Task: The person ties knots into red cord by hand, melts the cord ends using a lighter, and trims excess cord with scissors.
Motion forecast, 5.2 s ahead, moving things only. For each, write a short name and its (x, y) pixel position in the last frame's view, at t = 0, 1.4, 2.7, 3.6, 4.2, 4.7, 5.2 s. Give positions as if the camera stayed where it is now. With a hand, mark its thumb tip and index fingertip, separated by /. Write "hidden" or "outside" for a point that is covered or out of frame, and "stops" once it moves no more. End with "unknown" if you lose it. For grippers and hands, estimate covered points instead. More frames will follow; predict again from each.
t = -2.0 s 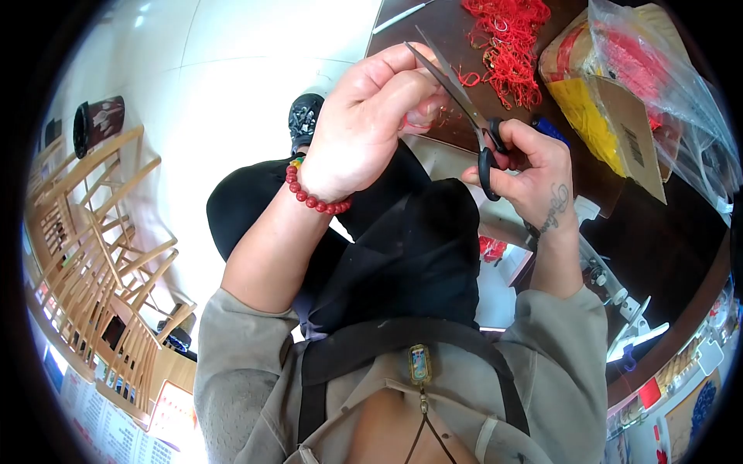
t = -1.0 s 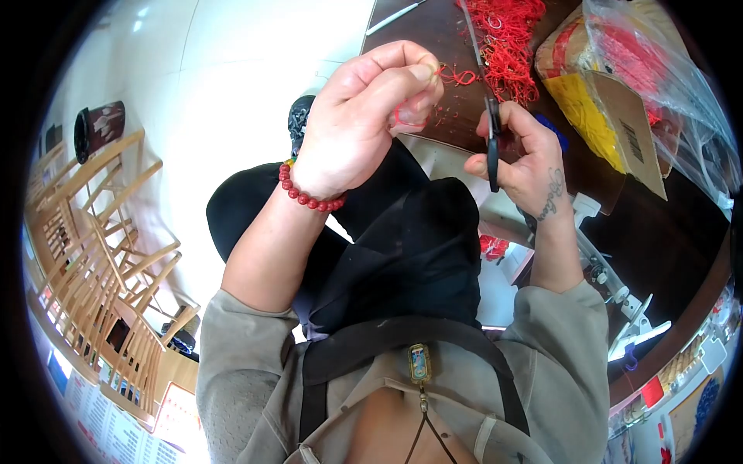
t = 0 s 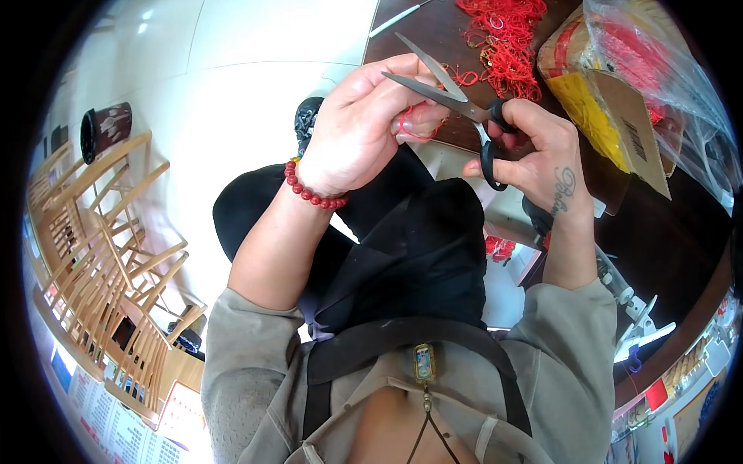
black-handled scissors: (474, 113) (478, 105) (476, 107) (501, 120) (535, 83) (465, 110) (471, 107)
short knotted red cord: (406, 121) (418, 119) hidden (414, 92) (404, 96) hidden hidden
left hand: (419, 91)/(453, 89) (428, 82)/(440, 87) (430, 83)/(435, 84) (390, 51)/(406, 52) (442, 93)/(452, 96) (430, 89)/(449, 88) (429, 84)/(443, 80)
right hand: (473, 163)/(507, 135) (457, 151)/(494, 123) (465, 143)/(497, 132) (428, 120)/(453, 110) (466, 123)/(493, 112) (441, 158)/(488, 131) (452, 142)/(493, 133)

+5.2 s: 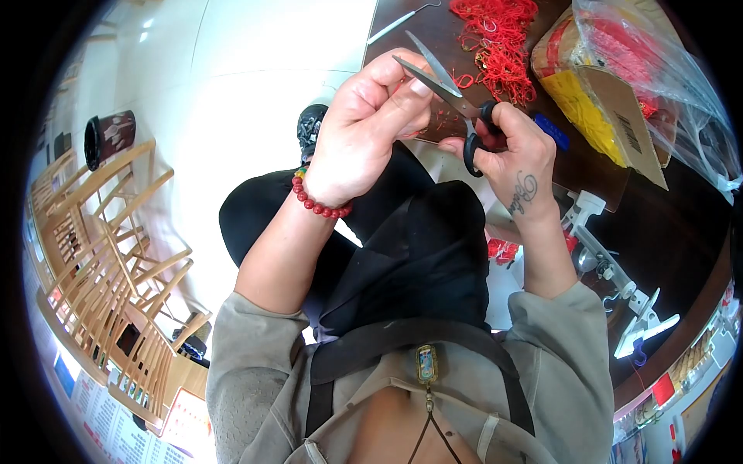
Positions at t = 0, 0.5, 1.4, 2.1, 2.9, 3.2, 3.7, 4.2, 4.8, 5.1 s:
black-handled scissors: (467, 108) (459, 108) (563, 154) (560, 350) (563, 389) (577, 381) (576, 381) (579, 379) (565, 383) (520, 334)
short knotted red cord: hidden hidden (446, 147) (521, 340) (520, 380) (523, 374) (519, 377) (514, 382) (511, 379) (507, 382)
left hand: (425, 87)/(438, 82) (422, 86)/(441, 73) (417, 80)/(467, 124) (498, 351)/(517, 333) (513, 381)/(519, 375) (510, 374)/(516, 368) (508, 379)/(512, 372) (509, 391)/(515, 378) (501, 382)/(507, 373) (493, 387)/(503, 382)
right hand: (449, 142)/(488, 132) (435, 149)/(480, 134) (492, 156)/(520, 145) (520, 344)/(539, 339) (523, 383)/(542, 385) (526, 380)/(545, 377) (522, 381)/(542, 378) (524, 380)/(543, 375) (517, 384)/(536, 376) (500, 344)/(531, 342)

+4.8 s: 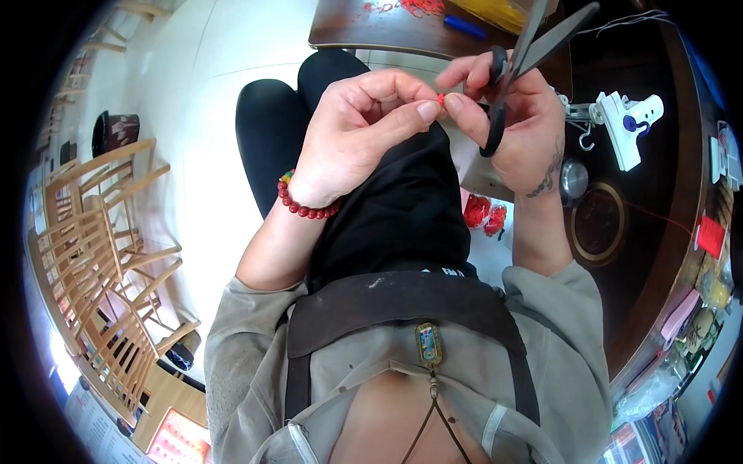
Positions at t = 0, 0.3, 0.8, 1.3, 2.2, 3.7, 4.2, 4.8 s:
black-handled scissors: (512, 72) (454, 104) (460, 104) (463, 102) (543, 75) (523, 111) (547, 185) (551, 175)
short knotted red cord: (441, 100) (423, 79) (417, 81) (416, 85) (437, 93) (448, 130) (528, 171) hidden
left hand: (430, 108)/(437, 107) (410, 95)/(420, 84) (404, 97)/(409, 81) (403, 100)/(409, 83) (423, 104)/(433, 101) (431, 116)/(433, 128) (522, 165)/(517, 166) (515, 140)/(514, 136)
right hand: (451, 100)/(468, 80) (439, 128)/(477, 119) (452, 126)/(488, 115) (456, 116)/(497, 110) (466, 95)/(476, 81) (465, 137)/(482, 127) (533, 176)/(542, 177) (539, 162)/(550, 157)

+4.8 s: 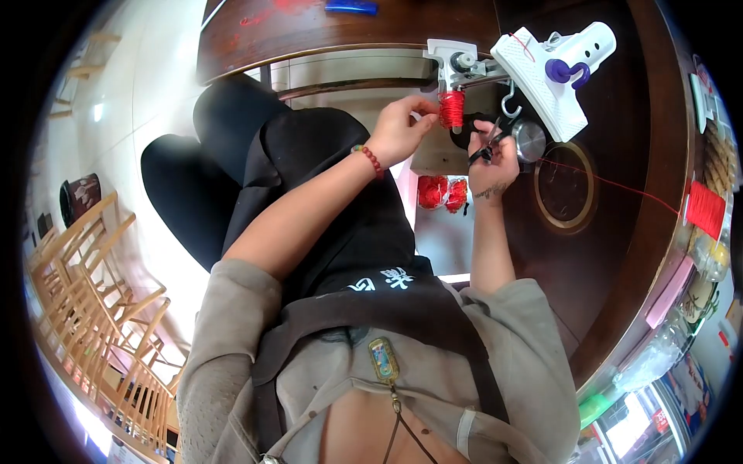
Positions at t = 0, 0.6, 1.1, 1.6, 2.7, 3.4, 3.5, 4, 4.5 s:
black-handled scissors: (488, 148) (472, 165) (348, 108) (341, 36) outside outside outside outside outside
short knotted red cord: (254, 20) (254, 20) (254, 20) hidden (224, 12) (220, 15) stops
left hand: (436, 118)/(435, 114) (378, 103)/(379, 102) (226, 30)/(226, 26) (249, 9)/(250, 14) (193, 11)/(201, 13) (195, 23)/(201, 12) (190, 20)/(196, 10) (196, 24)/(203, 17) (193, 22)/(201, 18)
right hand: (470, 137)/(481, 128) (460, 150)/(467, 151) (335, 101)/(342, 91) (309, 53)/(320, 42) (215, 6)/outside outside outside outside (206, 15)/(214, 1)

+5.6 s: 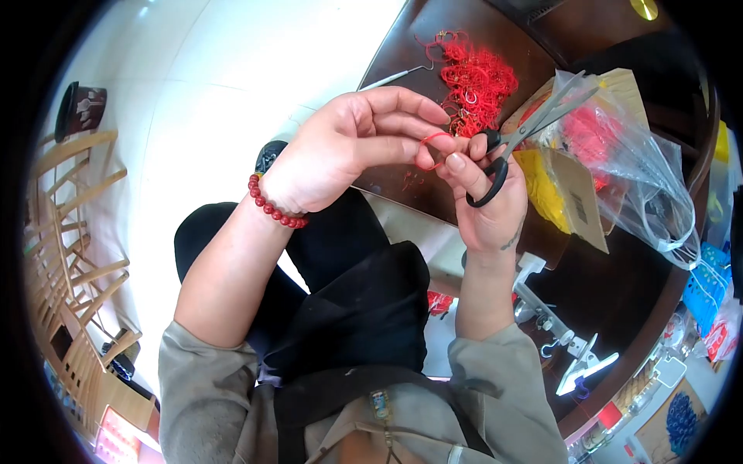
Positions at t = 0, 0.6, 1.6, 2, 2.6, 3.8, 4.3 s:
black-handled scissors: (515, 138) (559, 152) (533, 149) (526, 138) (559, 136) (585, 147) (585, 155)
short knotted red cord: (434, 144) (458, 163) (461, 154) (452, 156) (454, 162) (487, 160) (478, 157)
left hand: (420, 142)/(440, 116) (424, 150)/(441, 127) (449, 176)/(464, 151) (433, 157)/(438, 150) (436, 158)/(440, 140) (455, 195)/(469, 164) (454, 168)/(462, 157)
right hand: (453, 162)/(473, 149) (500, 167)/(518, 153) (471, 161)/(497, 161) (464, 163)/(489, 154) (499, 163)/(515, 147) (526, 164)/(538, 149) (536, 160)/(544, 149)

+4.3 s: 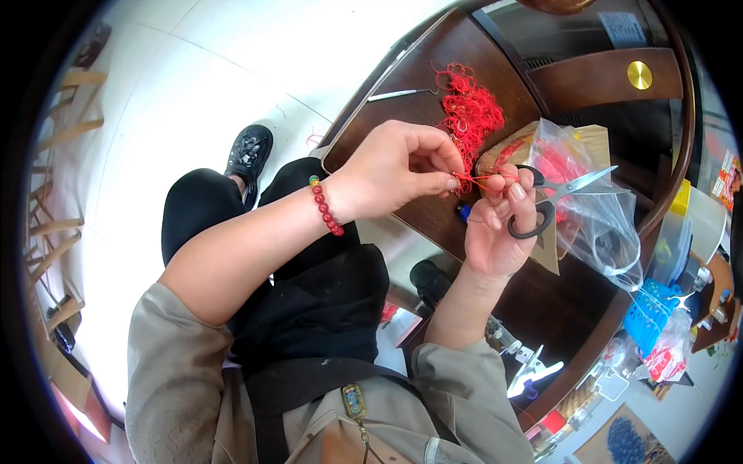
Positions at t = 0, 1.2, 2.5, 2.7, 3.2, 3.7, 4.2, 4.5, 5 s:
black-handled scissors: (557, 191) (530, 182) (524, 174) (523, 167) (520, 167) (497, 179) (491, 169) (500, 170) (491, 166)
short knotted red cord: (474, 179) (458, 187) (453, 181) (455, 184) (460, 175) (447, 170) (436, 176) (442, 179) (413, 158)
left hand: (454, 184)/(460, 176) (442, 163)/(443, 161) (433, 187)/(438, 179) (433, 188)/(439, 170) (445, 186)/(445, 185) (441, 170)/(438, 171) (431, 165)/(427, 167) (434, 168)/(431, 178) (426, 167)/(426, 163)
right hand: (519, 189)/(526, 182) (485, 197)/(495, 185) (485, 168)/(498, 170) (481, 165)/(494, 166) (485, 157)/(495, 161) (450, 178)/(466, 182) (450, 180)/(462, 177) (459, 182)/(467, 179) (451, 177)/(457, 175)

